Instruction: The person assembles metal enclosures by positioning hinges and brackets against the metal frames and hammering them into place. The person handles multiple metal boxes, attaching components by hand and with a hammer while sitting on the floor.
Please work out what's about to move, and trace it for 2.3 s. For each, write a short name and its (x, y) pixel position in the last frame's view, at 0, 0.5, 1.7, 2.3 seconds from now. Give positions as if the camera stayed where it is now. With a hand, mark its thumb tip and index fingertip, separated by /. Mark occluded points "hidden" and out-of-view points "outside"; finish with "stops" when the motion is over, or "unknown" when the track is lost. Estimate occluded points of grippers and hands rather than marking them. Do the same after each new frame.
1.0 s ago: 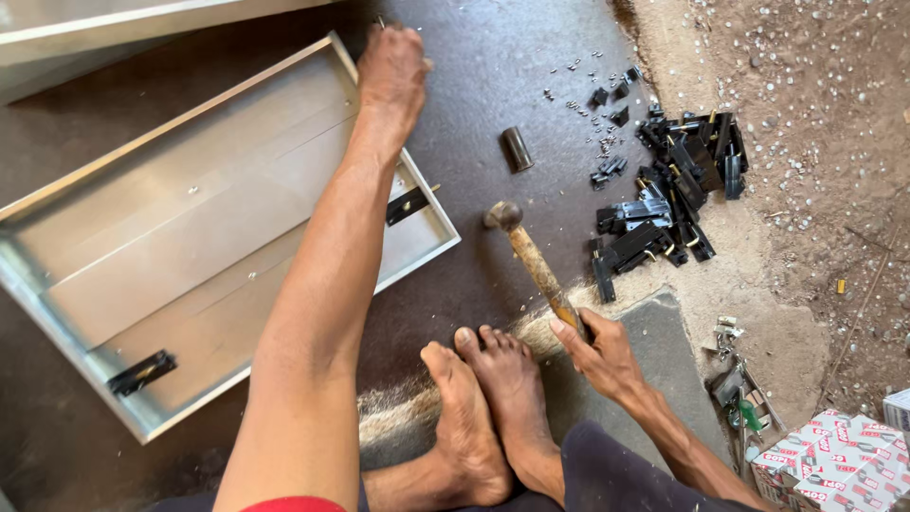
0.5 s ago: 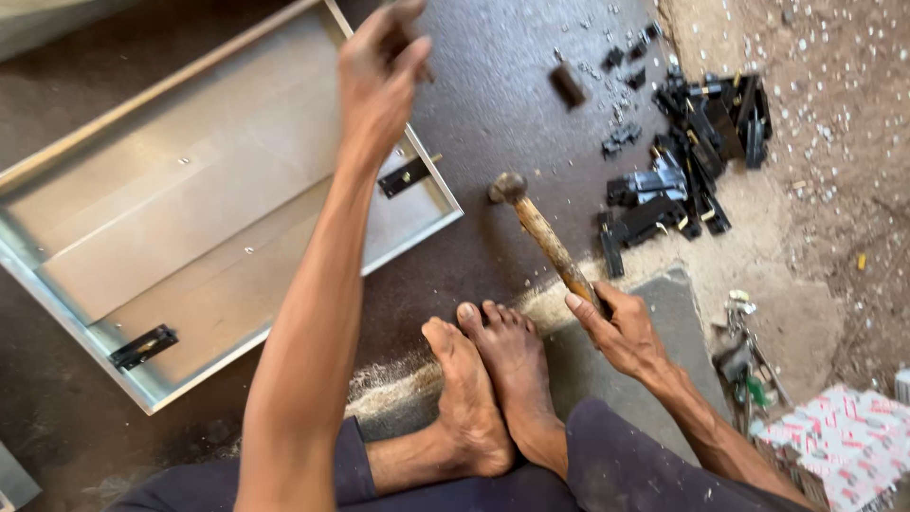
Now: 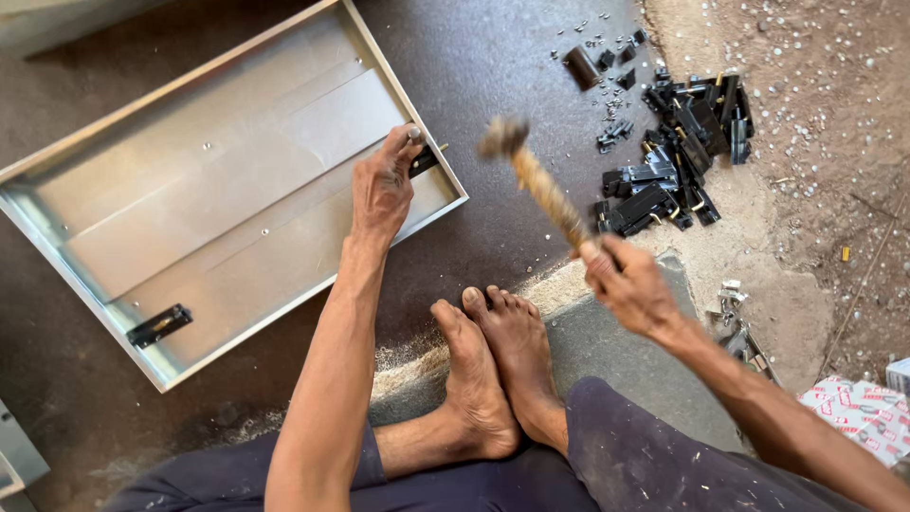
wooden-handled hammer: (542, 188) (517, 142) (579, 193) (678, 125)
thick dark metal cylinder: (582, 67) (582, 67) (428, 47) (408, 149)
thin metal punch: (414, 137) (422, 145) (583, 229) (583, 229)
left hand: (415, 147)/(417, 132) (410, 154)/(419, 132) (416, 107)/(411, 82) (408, 150)/(416, 126)
right hand: (588, 253)/(578, 265) (581, 233)/(583, 251) (605, 250)/(604, 285) (661, 245)/(622, 260)

